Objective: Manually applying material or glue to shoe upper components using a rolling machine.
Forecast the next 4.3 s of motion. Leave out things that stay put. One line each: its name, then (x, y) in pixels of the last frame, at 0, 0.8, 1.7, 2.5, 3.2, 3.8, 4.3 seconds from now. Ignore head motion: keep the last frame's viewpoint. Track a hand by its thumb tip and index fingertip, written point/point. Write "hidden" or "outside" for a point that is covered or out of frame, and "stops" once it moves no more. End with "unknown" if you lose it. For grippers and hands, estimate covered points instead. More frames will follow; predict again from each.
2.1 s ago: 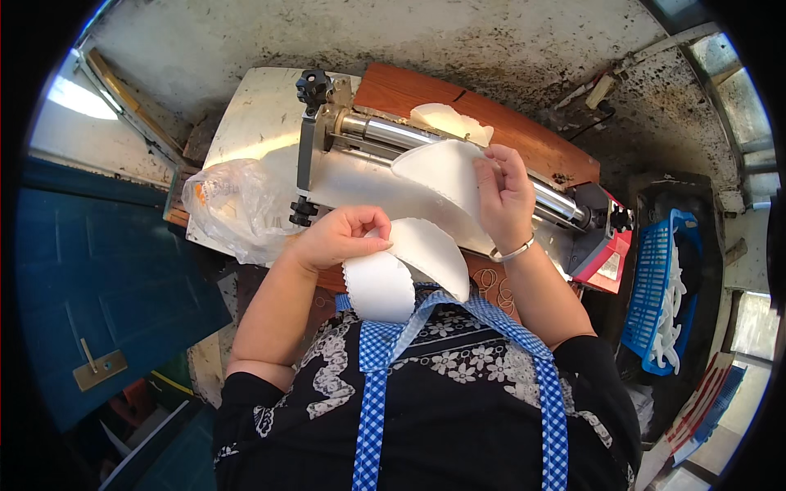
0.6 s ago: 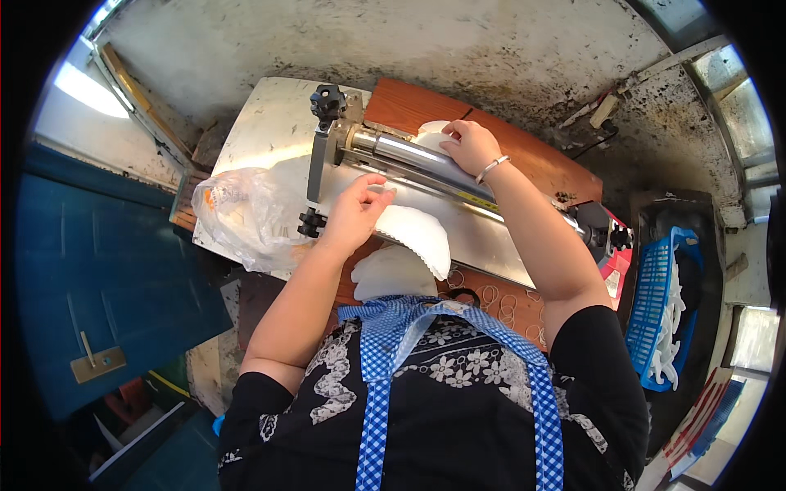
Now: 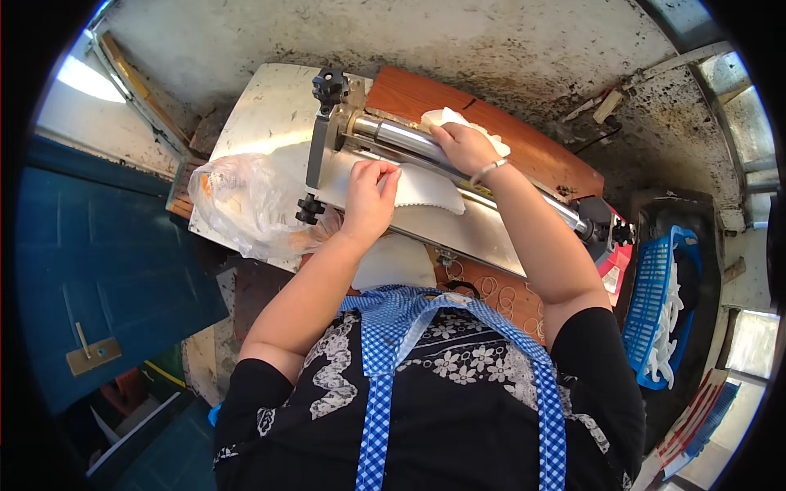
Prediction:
white crescent piece: (426, 188) (441, 204) hidden hidden hidden hidden hidden
white crescent piece: hidden hidden (408, 236) (431, 167) hidden hidden hidden
white crescent piece: hidden hidden (409, 266) (367, 210) (417, 136) (463, 230) hidden
left hand: (393, 176)/(389, 171) (375, 273)/(372, 254) (390, 232)/(388, 223) (347, 213)/(340, 190) (382, 258)/(380, 242) (383, 273)/(377, 267) (394, 197)/(387, 187)
right hand: (433, 139)/(444, 135) (457, 230)/(456, 222) (434, 226)/(432, 215) (462, 196)/(460, 187) (451, 149)/(448, 144) (456, 223)/(460, 209) (442, 130)/(452, 138)

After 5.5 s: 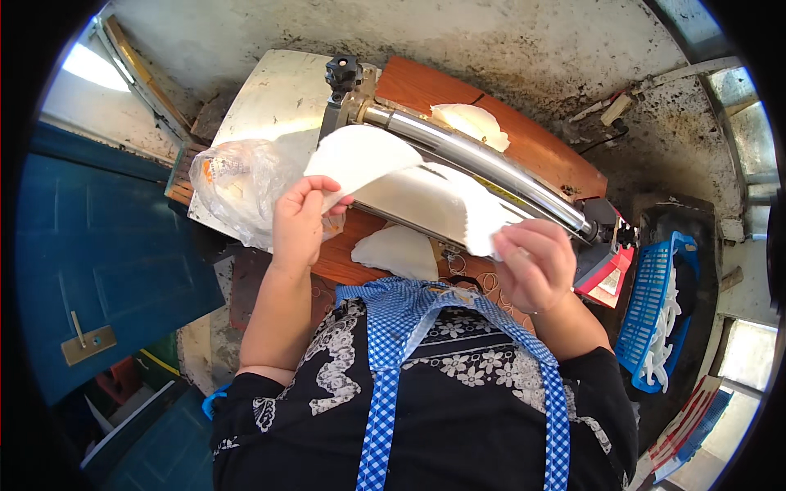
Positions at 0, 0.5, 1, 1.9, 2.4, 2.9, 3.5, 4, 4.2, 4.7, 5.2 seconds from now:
white crescent piece: (473, 209) (406, 228) (493, 145) (454, 113) (451, 208) hidden hidden hidden hidden hidden hidden
white crescent piece: (359, 156) (345, 173) (332, 191) (452, 213) (343, 195) (440, 113) hidden hidden hidden hidden hidden
white crescent piece: hidden (439, 279) (375, 245) (435, 275) (363, 263) (423, 206) (423, 176) (440, 196) (459, 200) hidden hidden
left hand: (324, 190)/(340, 187) (400, 252)/(403, 247) (319, 226)/(333, 219) (425, 235)/(427, 237) (329, 226)/(344, 228) (407, 179)/(396, 197) (394, 184)/(397, 179) (390, 248)/(388, 230) (388, 251)/(389, 232) (380, 225)/(378, 221) (407, 198)/(394, 197)
right hand: (502, 250)/(505, 240) (442, 265)/(447, 251) (516, 197)/(529, 198) (451, 131)/(460, 141) (474, 229)/(474, 223) (450, 120)/(457, 119) (453, 145)/(460, 130) (471, 225)/(469, 211) (472, 214)/(477, 200) (430, 240)/(435, 217) (466, 150)/(473, 141)

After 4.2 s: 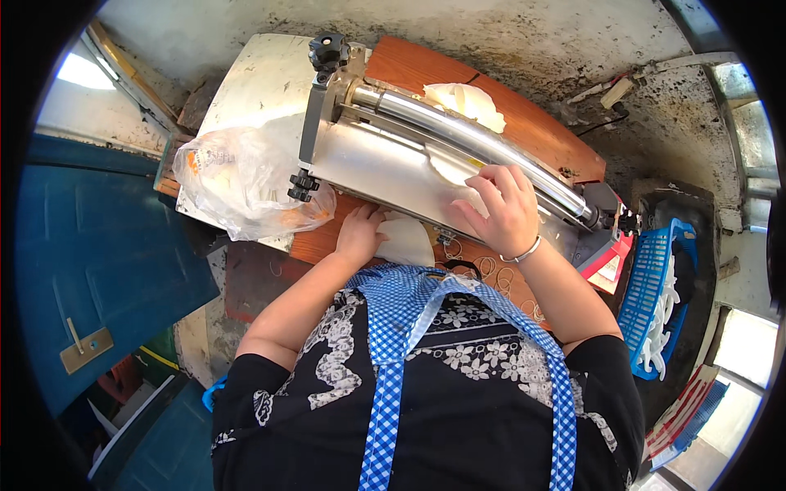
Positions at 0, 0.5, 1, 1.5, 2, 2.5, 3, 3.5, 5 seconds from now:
small bunch of white crescent pieces: hidden (406, 223) (414, 224) (363, 203) (416, 189) (395, 218) (356, 183) (423, 110) hidden
white crescent piece: hidden hidden hidden hidden hidden (410, 173) (463, 179) hidden hidden
left hand: (383, 236)/(383, 216) (374, 212)/(371, 207) (402, 182)/(388, 181) (326, 192)/(328, 192) (394, 159)/(379, 163) (376, 171)/(364, 178) (330, 183)/(330, 177) (377, 202)/(368, 184) (396, 197)/(388, 200)
right hand: (471, 199)/(476, 184) (427, 227)/(432, 202) (464, 132)/(473, 122) (470, 208)/(467, 201) (446, 106)/(452, 104) (458, 156)/(466, 140) (470, 218)/(468, 206) (456, 140)/(453, 132) (452, 177)/(470, 153)

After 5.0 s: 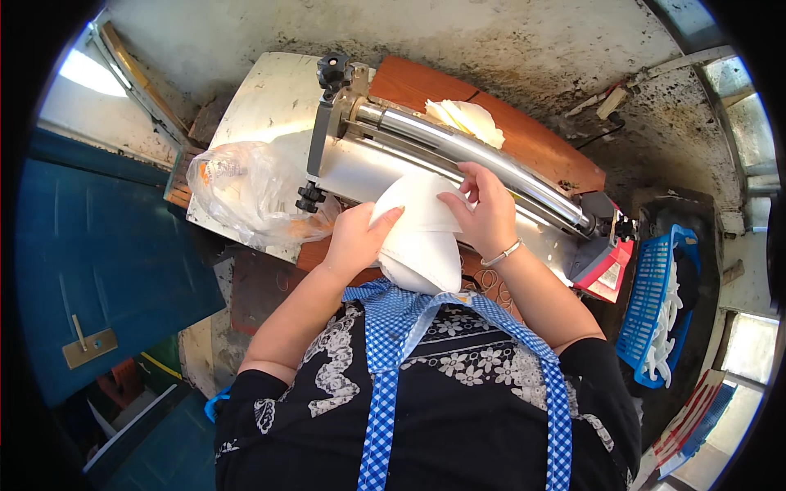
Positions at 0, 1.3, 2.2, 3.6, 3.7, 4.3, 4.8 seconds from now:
stack of white crescent pieces: (401, 254) (401, 254) (401, 254) (401, 254) (401, 254) (378, 257) (409, 239)
white crescent piece: (420, 201) (430, 154) hidden hidden hidden hidden hidden
small bunch of white crescent pieces: (420, 255) (378, 229) (423, 176) (422, 179) (420, 202) hidden hidden
left hand: (397, 211)/(390, 214) (356, 210)/(354, 202) (403, 176)/(399, 165) (378, 247)/(373, 231) (378, 251)/(374, 233) (359, 240)/(357, 239) (383, 230)/(383, 219)
right hand: (450, 190)/(466, 167) (461, 188)/(459, 178) (443, 121)/(449, 122) (454, 204)/(453, 195) (455, 215)/(454, 206) (411, 238)/(421, 211) (432, 212)/(433, 211)

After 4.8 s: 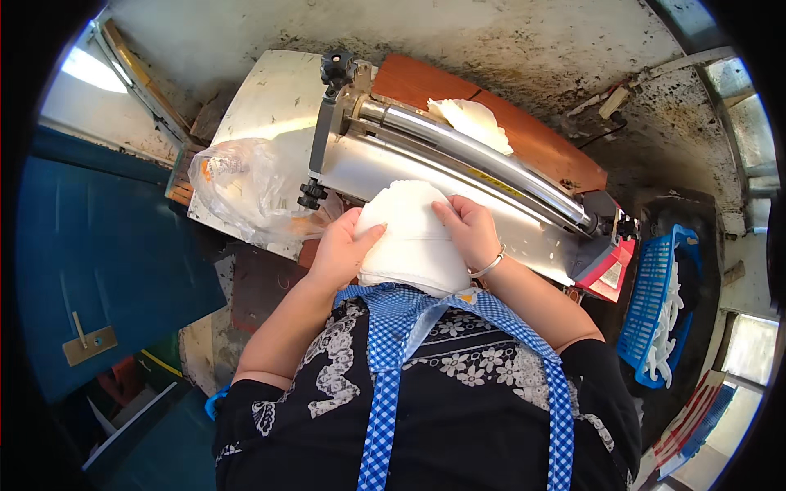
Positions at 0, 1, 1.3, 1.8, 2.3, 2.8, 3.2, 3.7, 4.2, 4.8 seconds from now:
stack of white crescent pieces: (411, 237) (407, 227) (414, 209) (400, 221) (375, 211) (406, 206) (400, 219) (372, 220) (408, 198) (421, 197)
white crescent piece: hidden hidden hidden (413, 181) (451, 191) hidden hidden hidden hidden hidden
white crescent piece: hidden hidden hidden hidden hidden hidden (421, 182) (462, 190) hidden hidden
left hand: (385, 228)/(385, 218) (385, 189)/(367, 194) (398, 173)/(385, 174) (383, 183)/(374, 186) (359, 197)/(350, 202) (389, 186)/(380, 182) (389, 176)/(370, 179) (353, 197)/(350, 195) (382, 181)/(369, 171) (395, 154)/(377, 160)
right hand: (434, 211)/(435, 210) (459, 151)/(468, 146) (454, 126)/(457, 121) (456, 152)/(464, 141) (468, 218)/(465, 213) (451, 160)/(453, 148) (463, 155)/(469, 143) (480, 221)/(478, 208) (446, 139)/(447, 131) (434, 129)/(442, 129)

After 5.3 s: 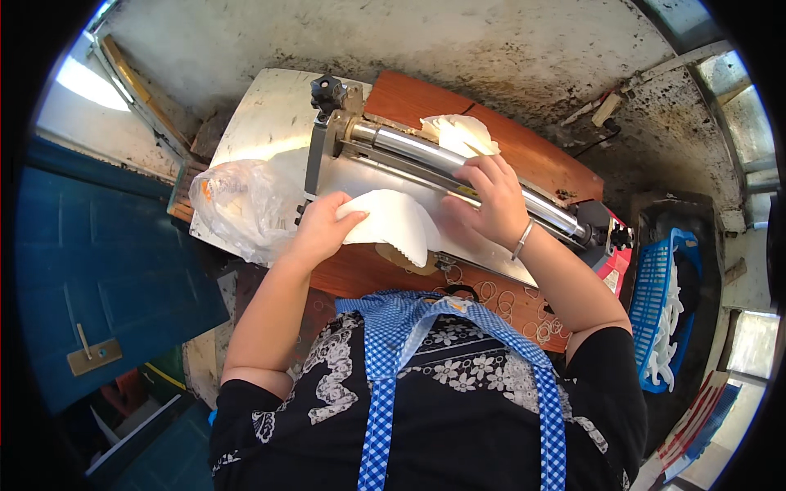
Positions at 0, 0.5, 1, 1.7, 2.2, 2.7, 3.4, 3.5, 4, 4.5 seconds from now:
clear plastic bag with orange print: (244, 210) (244, 210) (244, 210) (244, 210) (244, 210) (284, 209) (293, 271) (287, 269) (246, 240) (274, 213)
stack of white crescent pieces: (387, 223) (395, 245) (399, 289) (371, 213) (431, 157) hidden hidden hidden hidden hidden
white crescent piece: hidden (395, 212) (428, 220) (462, 197) hidden hidden hidden hidden hidden hidden
thick bundle of white pieces: hidden hidden hidden hidden hidden hidden (274, 257) (268, 265) (239, 256) (241, 250)
left hand: (361, 214)/(354, 212) (335, 209)/(338, 206) (394, 253)/(397, 253) (334, 222)/(342, 207) (286, 202)/(278, 188) (275, 204)/(258, 196) (276, 258)/(276, 244) (267, 260)/(271, 246) (229, 250)/(232, 229) (218, 253)/(234, 232)
right hand: (455, 197)/(460, 182) (452, 208)/(445, 217) (449, 190)/(456, 177) (476, 220)/(481, 210) (460, 180)/(457, 176) (414, 266)/(405, 251) (312, 241)/(296, 224) (302, 235)/(288, 221) (272, 217)/(249, 209) (293, 189)/(294, 183)

